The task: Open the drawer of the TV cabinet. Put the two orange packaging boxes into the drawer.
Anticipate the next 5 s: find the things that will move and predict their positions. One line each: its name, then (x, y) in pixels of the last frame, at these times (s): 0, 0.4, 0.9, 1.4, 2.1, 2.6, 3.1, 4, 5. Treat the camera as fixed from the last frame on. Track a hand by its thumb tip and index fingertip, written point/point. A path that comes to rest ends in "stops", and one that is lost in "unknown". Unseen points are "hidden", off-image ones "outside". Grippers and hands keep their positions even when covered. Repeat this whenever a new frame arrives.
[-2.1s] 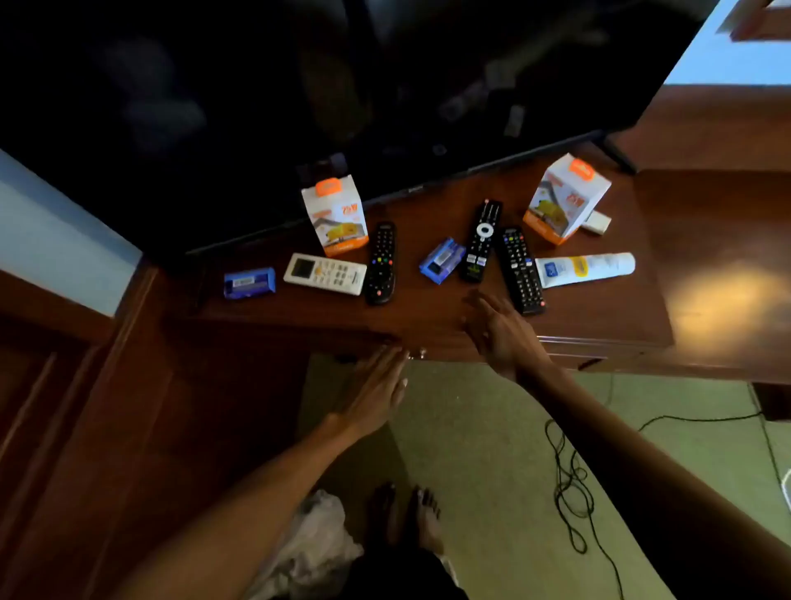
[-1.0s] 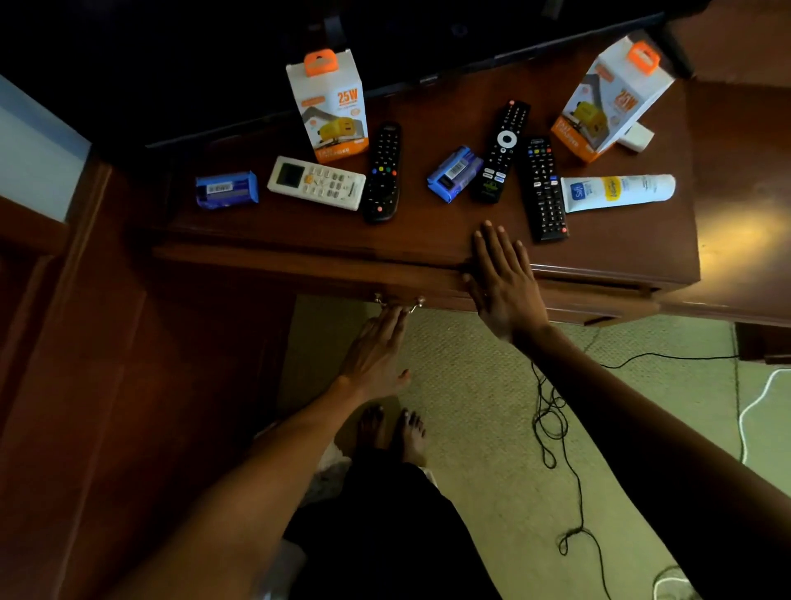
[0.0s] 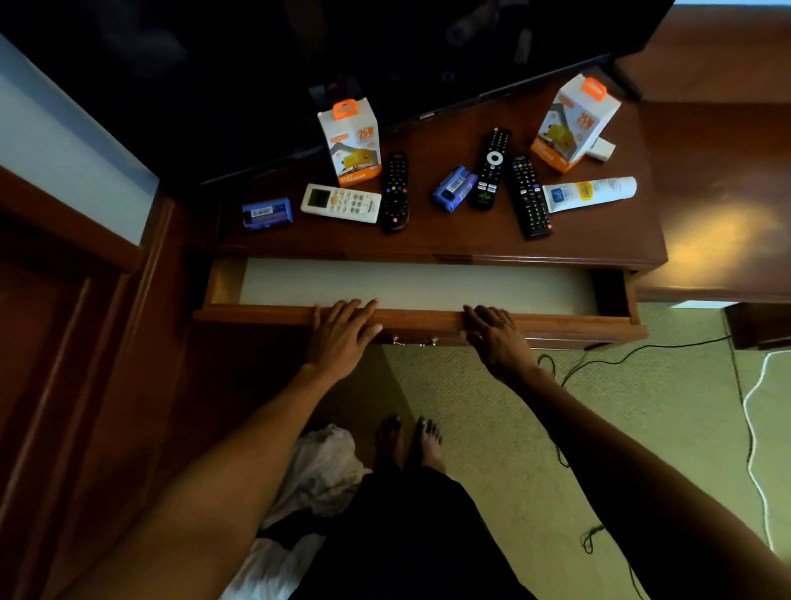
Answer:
wooden drawer with metal handle: (420, 301) (419, 324) (430, 332) stops
orange and white packaging box: (352, 144) (352, 144) (352, 144) (356, 138) (464, 68) (492, 68) (309, 179) (267, 319) (245, 328)
orange and white packaging box: (575, 124) (575, 124) (575, 124) (575, 124) (570, 118) (567, 97) (391, 156) (315, 323) (287, 330)
left hand: (377, 324)/(372, 300) (375, 377)/(371, 350) (372, 309)/(368, 294) (351, 147)/(326, 100) (464, 57)/(473, 2) (494, 38)/outside (299, 141)/(293, 96) (261, 295)/(271, 271) (241, 311)/(256, 289)
right hand: (466, 331)/(470, 309) (459, 373)/(465, 366) (450, 335)/(458, 326) (453, 158)/(469, 160) (576, 99)/(604, 57) (594, 78)/(609, 34) (396, 125)/(391, 75) (320, 298)/(312, 275) (287, 319)/(291, 295)

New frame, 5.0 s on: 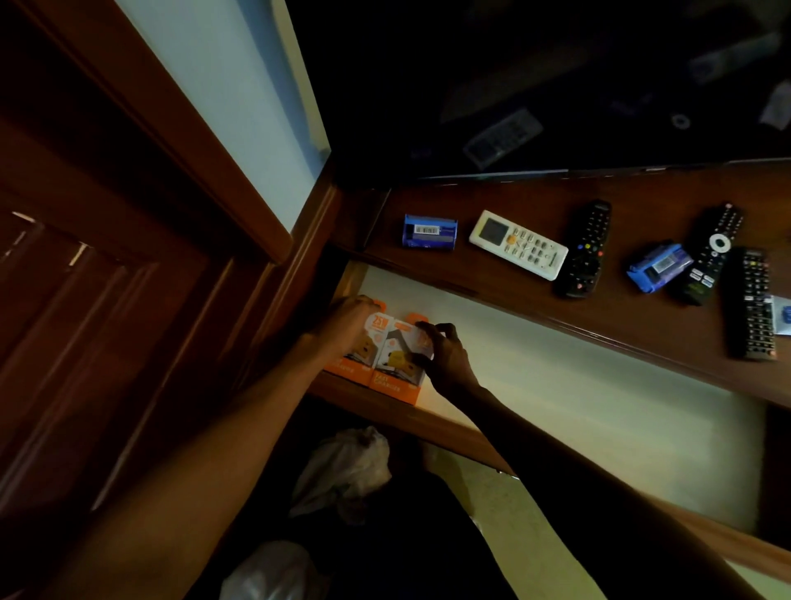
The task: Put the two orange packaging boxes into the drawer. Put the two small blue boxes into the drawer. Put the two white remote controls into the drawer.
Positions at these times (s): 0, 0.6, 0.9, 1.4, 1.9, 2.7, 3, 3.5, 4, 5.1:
small blue box: (429, 231) (429, 231) (438, 233) (524, 237) (572, 256) (468, 355) (475, 353) (471, 363) (437, 384) (435, 385)
small blue box: (659, 267) (659, 267) (659, 267) (661, 264) (654, 270) (510, 387) (504, 375) (498, 378) (461, 394) (462, 397)
left hand: (363, 326)/(382, 304) (410, 264)/(410, 242) (433, 262)/(439, 213) (531, 261)/(535, 209) (583, 281)/(581, 231) (475, 375)/(466, 339) (482, 366)/(479, 332) (462, 361)/(487, 333) (437, 381)/(450, 360) (532, 237)/(469, 217)
right hand: (412, 353)/(420, 324) (424, 336)/(433, 305) (520, 308)/(526, 291) (661, 289)/(709, 243) (654, 305)/(684, 250) (508, 421)/(523, 367) (504, 406)/(516, 358) (504, 396)/(516, 356) (472, 412)/(475, 378) (589, 319)/(584, 304)

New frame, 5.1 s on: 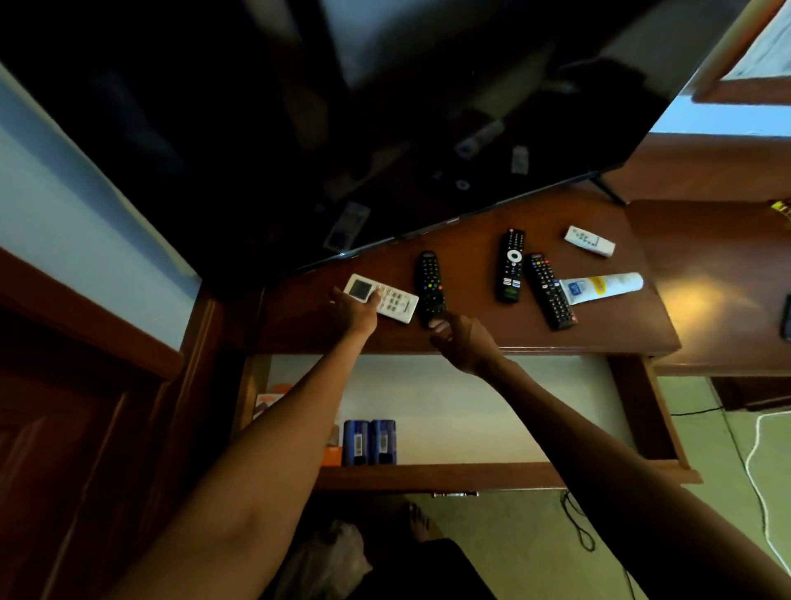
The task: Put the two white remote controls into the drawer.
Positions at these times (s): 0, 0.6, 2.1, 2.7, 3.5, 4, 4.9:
white remote with display: (381, 298) (376, 309) (544, 235) (486, 254) (416, 407) (422, 412) (411, 429)
small white remote: (590, 241) (590, 241) (581, 236) (536, 241) (467, 403) (459, 408) (436, 434)
left hand: (379, 292)/(331, 292) (400, 317)/(360, 279) (561, 247)/(542, 198) (501, 272)/(482, 215) (430, 430)/(415, 372) (438, 426)/(417, 379) (416, 426)/(411, 383)
right hand: (434, 338)/(430, 329) (431, 319)/(431, 305) (594, 246)/(586, 223) (546, 253)/(541, 218) (459, 416)/(464, 376) (453, 420)/(461, 386) (442, 453)/(436, 408)

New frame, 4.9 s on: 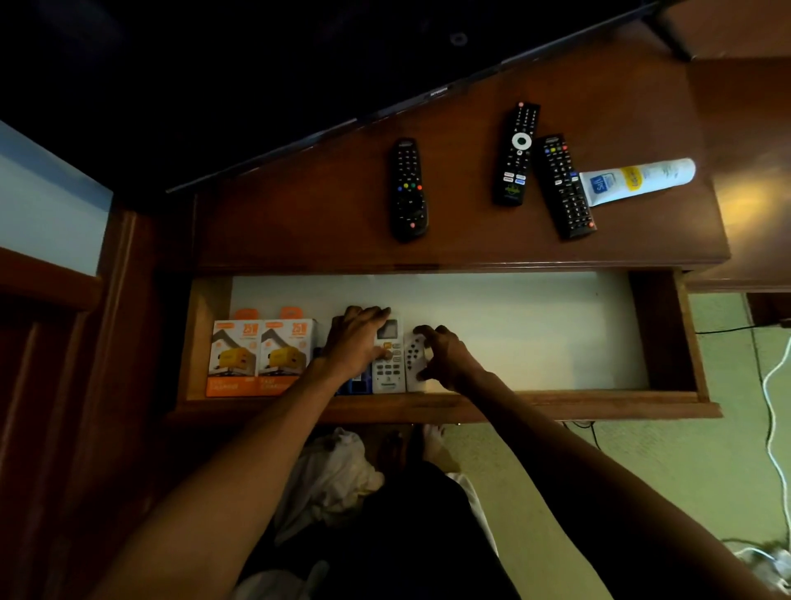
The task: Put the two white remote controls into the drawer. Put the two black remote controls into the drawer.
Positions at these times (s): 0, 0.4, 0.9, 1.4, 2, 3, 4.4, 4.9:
rounded black remote: (409, 189) (409, 189) (409, 189) (411, 180) (407, 197) (416, 195) (464, 324) (459, 343)
black remote with white ring: (518, 152) (518, 152) (518, 152) (528, 143) (491, 168) (490, 200) (502, 331) (485, 339)
left hand: (391, 353)/(388, 306) (391, 351)/(389, 304) (413, 230)/(386, 206) (433, 215)/(391, 166) (375, 221)/(377, 174) (451, 220)/(416, 179) (478, 347)/(464, 310) (464, 333)/(459, 293)
right hand: (421, 382)/(418, 333) (415, 375)/(419, 328) (464, 289)/(469, 272) (507, 170)/(525, 145) (484, 193)/(491, 161) (503, 240)/(495, 194) (500, 355)/(508, 322) (492, 352)/(490, 314)

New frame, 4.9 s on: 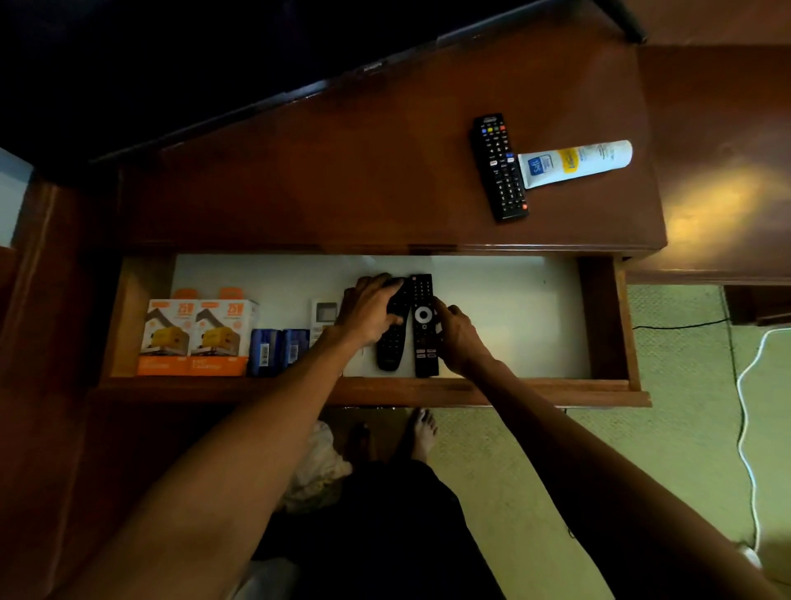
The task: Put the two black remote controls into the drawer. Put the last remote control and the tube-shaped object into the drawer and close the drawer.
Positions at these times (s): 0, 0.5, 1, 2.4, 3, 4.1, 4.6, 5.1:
rounded black remote: (393, 327) (379, 329) (376, 323) stops
black remote with white ring: (424, 324) (404, 326) (404, 332) stops
black remote with many buttons: (501, 167) (501, 167) (501, 167) (481, 174) (451, 304) (454, 323) (432, 329) (431, 329)
white tube with yellow and blue label: (573, 161) (573, 161) (573, 161) (570, 163) (533, 288) (515, 323) (473, 329) (464, 333)
left hand: (401, 317)/(399, 277) (384, 321)/(380, 281) (382, 315)/(385, 288) (510, 173)/(483, 116) (474, 311)/(467, 243) (472, 317)/(465, 275) (439, 325)/(434, 275) (438, 326)/(431, 274)
right hand: (428, 337)/(429, 298) (401, 349)/(411, 300) (415, 342)/(422, 309) (567, 179)/(553, 141) (523, 309)/(515, 262) (505, 321)/(511, 290) (465, 334)/(472, 298) (456, 341)/(465, 303)

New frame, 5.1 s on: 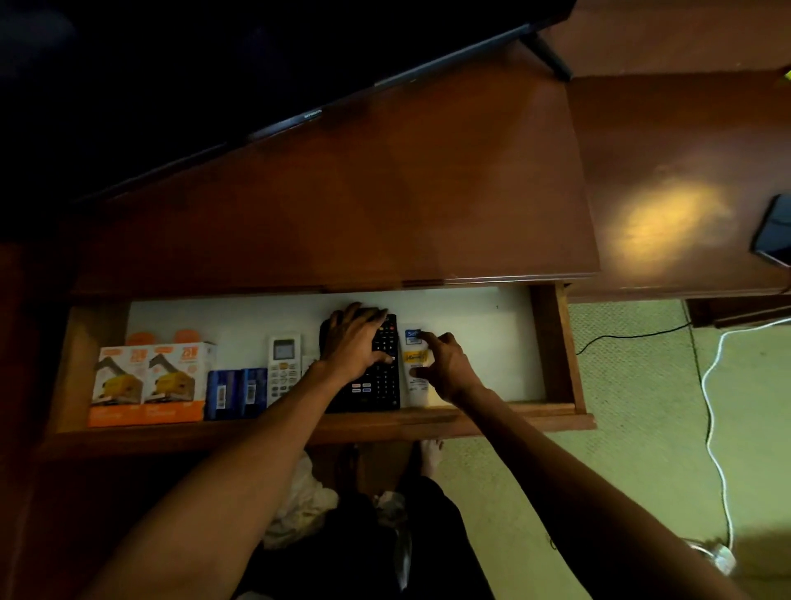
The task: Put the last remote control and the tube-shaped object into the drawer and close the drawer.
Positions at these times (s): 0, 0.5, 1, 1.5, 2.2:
wooden drawer with metal handle: (321, 365) (321, 365) (325, 361) (326, 357) (333, 312)
left hand: (393, 358)/(385, 307) (368, 348)/(363, 313) (273, 475)/(282, 405) (255, 455)/(263, 382) (261, 335)/(242, 248)
right hand: (412, 372)/(420, 334) (410, 374)/(423, 344) (388, 463)/(388, 412) (395, 459)/(400, 392) (390, 335)/(399, 246)

